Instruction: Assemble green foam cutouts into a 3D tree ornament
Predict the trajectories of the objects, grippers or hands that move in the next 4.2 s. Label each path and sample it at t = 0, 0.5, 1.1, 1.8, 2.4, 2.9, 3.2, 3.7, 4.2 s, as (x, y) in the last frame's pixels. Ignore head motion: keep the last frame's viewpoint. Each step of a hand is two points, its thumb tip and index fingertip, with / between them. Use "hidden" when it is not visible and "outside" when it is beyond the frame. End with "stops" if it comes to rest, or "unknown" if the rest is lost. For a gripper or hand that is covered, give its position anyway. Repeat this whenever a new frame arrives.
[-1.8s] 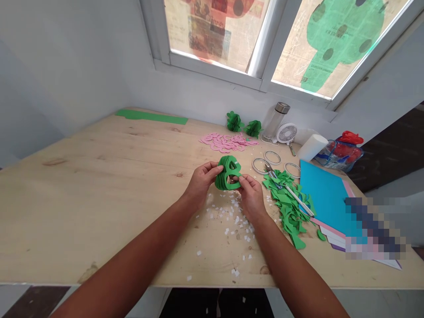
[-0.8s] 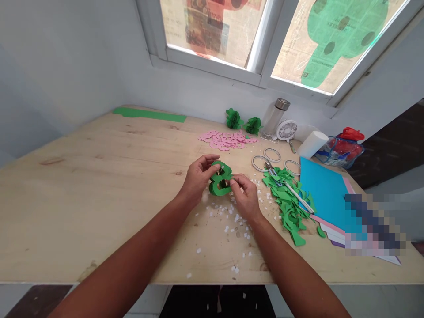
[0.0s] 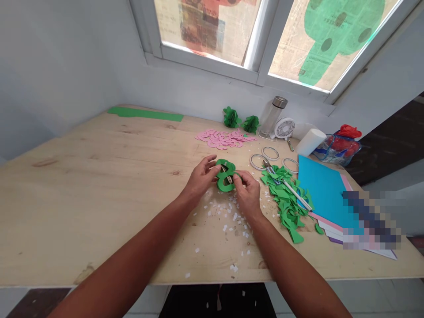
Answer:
left hand: (224, 167)/(220, 159) (224, 172)/(221, 165) (226, 174)/(224, 165) (226, 174)/(229, 173) (225, 173)/(227, 174) stops

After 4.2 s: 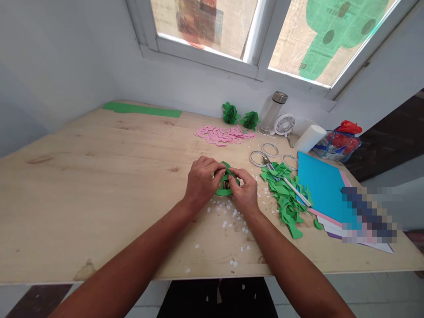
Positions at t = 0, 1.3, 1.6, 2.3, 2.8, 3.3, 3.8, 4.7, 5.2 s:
left hand: (224, 169)/(225, 172) (223, 172)/(221, 178) (220, 166)/(222, 169) (226, 168)/(225, 163) (226, 173)/(227, 164) (227, 172)/(224, 169) (229, 173)/(224, 171) (227, 171)/(219, 170) (226, 170)/(219, 169)
right hand: (230, 177)/(225, 171) (234, 175)/(231, 168) (237, 173)/(233, 167) (236, 172)/(234, 166) (238, 173)/(233, 166) (238, 172)/(233, 166) (238, 172)/(231, 167) (231, 176)/(225, 169) (228, 176)/(223, 170)

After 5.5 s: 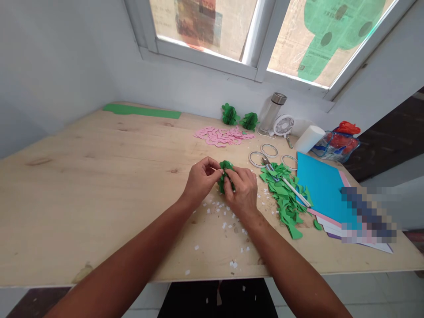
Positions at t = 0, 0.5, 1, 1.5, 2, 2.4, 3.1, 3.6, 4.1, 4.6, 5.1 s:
left hand: (226, 172)/(220, 171) (225, 171)/(220, 170) (224, 170)/(218, 169) (222, 175)/(223, 173) (225, 174)/(227, 173) (226, 174)/(229, 174) (225, 173)/(229, 174) (224, 173)/(229, 174) (223, 170)/(224, 173) (215, 165)/(217, 169) (221, 167)/(221, 166)
right hand: (227, 177)/(223, 173) (228, 178)/(225, 174) (230, 176)/(226, 175) (234, 175)/(227, 173) (234, 174)/(228, 173) (233, 175)/(227, 173) (231, 175)/(225, 174) (232, 175)/(225, 175) (234, 174)/(227, 174) (237, 172)/(232, 172) (238, 173)/(231, 171)

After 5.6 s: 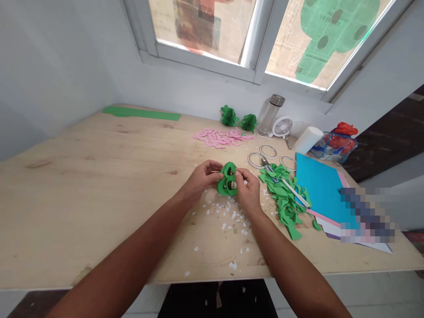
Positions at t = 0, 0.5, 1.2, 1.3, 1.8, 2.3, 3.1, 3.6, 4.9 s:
green foam cutout ornament: (228, 179) (228, 179) (225, 181) (225, 181) (226, 180) (226, 180) (226, 179) (225, 176) (231, 170)
left hand: (226, 175)/(223, 169) (226, 175)/(222, 172) (223, 177)/(221, 174) (222, 177)/(221, 174) (223, 178)/(224, 175) (223, 179)/(226, 173) (222, 175)/(222, 167) (221, 170)/(215, 167) (227, 175)/(225, 165)
right hand: (237, 173)/(231, 172) (237, 172)/(231, 172) (232, 176)/(227, 176) (232, 176)/(226, 177) (230, 177)/(226, 177) (230, 178)/(225, 177) (229, 178)/(227, 174) (229, 179)/(228, 176) (239, 170)/(238, 172)

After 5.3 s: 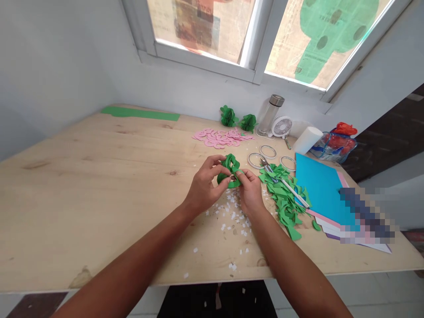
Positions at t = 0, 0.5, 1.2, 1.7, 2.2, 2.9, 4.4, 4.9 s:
right hand: (236, 172)/(236, 173) (233, 173)/(232, 177) (237, 171)/(235, 172) (235, 171)/(234, 174) (233, 174)/(231, 178) stops

